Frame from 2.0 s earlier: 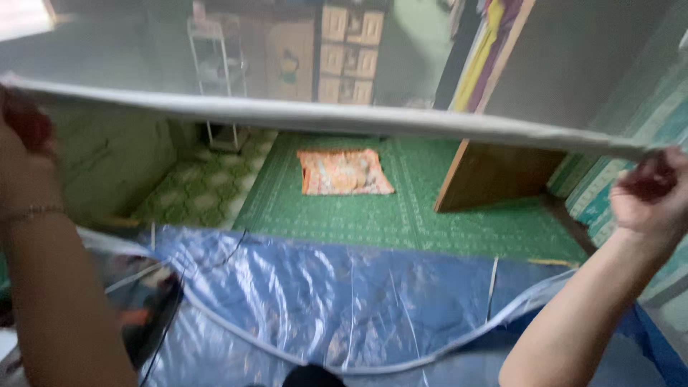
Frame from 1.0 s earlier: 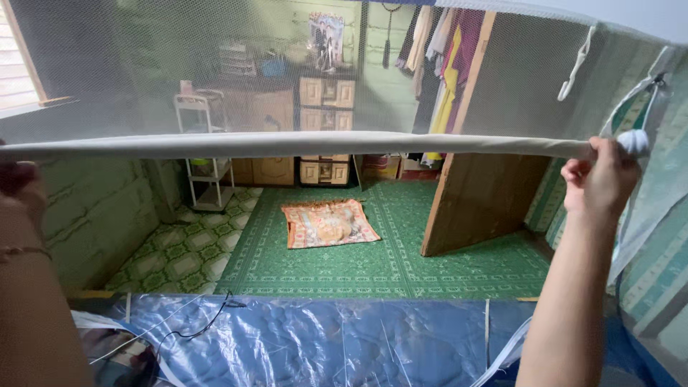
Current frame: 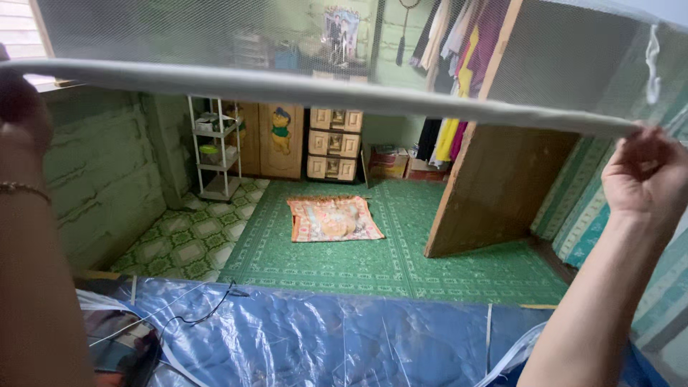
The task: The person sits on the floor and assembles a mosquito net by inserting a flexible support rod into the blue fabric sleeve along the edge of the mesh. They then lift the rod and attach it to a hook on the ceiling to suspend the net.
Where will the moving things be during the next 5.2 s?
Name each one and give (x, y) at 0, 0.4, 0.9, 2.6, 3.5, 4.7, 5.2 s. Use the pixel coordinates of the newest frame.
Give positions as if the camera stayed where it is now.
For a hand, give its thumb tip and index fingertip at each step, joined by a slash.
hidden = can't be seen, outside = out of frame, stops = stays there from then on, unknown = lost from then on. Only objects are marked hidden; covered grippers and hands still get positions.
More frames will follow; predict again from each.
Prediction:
rolled white mosquito net flap: (339, 92) (338, 82) (339, 53) (343, 78) (340, 78) (371, 7) (376, 17)
left hand: outside/(4, 63) outside (0, 44)/(3, 39) (20, 56)/(26, 52) (90, 22)/(93, 18) outside/(92, 6) outside/(117, 9)
right hand: (659, 133)/(660, 133) (663, 121)/(656, 121) (672, 102)/(668, 108) (633, 113)/(660, 108) (619, 112)/(645, 103) outside (687, 78)/(685, 73)

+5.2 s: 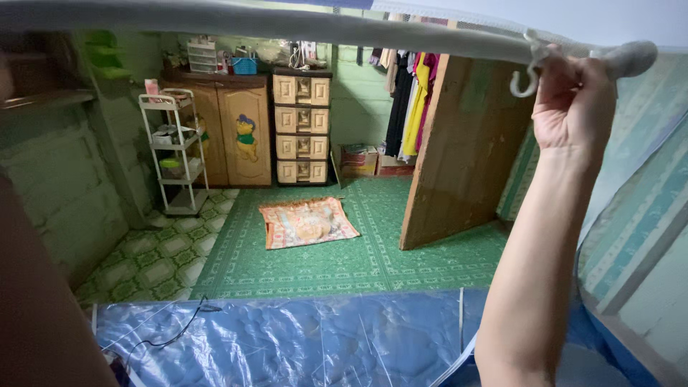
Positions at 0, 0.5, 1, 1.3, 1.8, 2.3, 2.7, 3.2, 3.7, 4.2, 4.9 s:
rolled white mosquito net flap: (290, 24) (268, 45) (290, 34) (284, 37) (273, 53) (274, 63) (265, 64) (217, 115) (199, 151) (182, 132) (174, 129)
white plastic hook on strap: (522, 83) (522, 83) (522, 83) (502, 72) (487, 63) (506, 45) hidden hidden hidden hidden hidden
left hand: outside/(18, 33) (333, 28)/(338, 40) (495, 33)/(482, 38) (483, 34)/(476, 47) (469, 51)/(460, 53) (461, 68)/(465, 66) outside/(38, 60) outside outside outside outside
right hand: (578, 60)/(576, 56) (570, 57)/(562, 61) (556, 69)/(536, 81) (483, 78)/(481, 84) (476, 82)/(476, 67) (486, 74)/(491, 52) (480, 98)/(475, 85) (41, 180)/(57, 129) outside outside outside

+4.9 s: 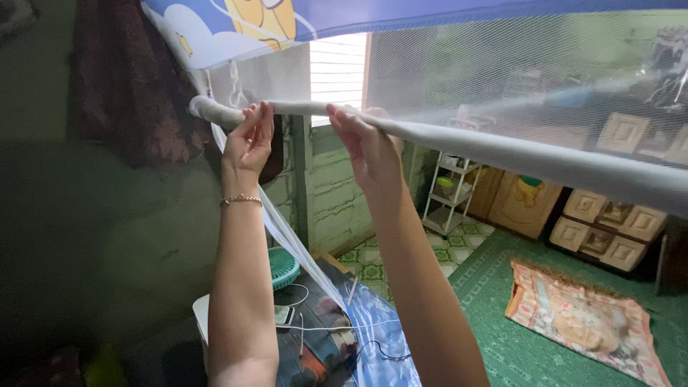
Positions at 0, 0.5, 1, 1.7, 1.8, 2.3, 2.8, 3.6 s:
rolled white mosquito net flap: (543, 160) (541, 146) (495, 185) (484, 170) (485, 179) (494, 150) (500, 187) (526, 195)
white plastic hook on strap: (237, 95) (237, 95) (237, 95) (237, 95) (237, 95) (248, 111) (238, 97) hidden
left hand: (248, 112)/(250, 110) (252, 107)/(252, 108) (256, 106)/(275, 111) (257, 114)/(255, 113) (255, 111)/(258, 112) (228, 97)/(232, 98) (239, 96)/(251, 101) (238, 338)/(238, 291)
right hand: (343, 110)/(341, 109) (347, 103)/(348, 112) (266, 120)/(259, 122) (251, 109)/(252, 111) (255, 112)/(255, 117) (259, 120)/(264, 108) (262, 126)/(258, 121) (239, 318)/(232, 313)

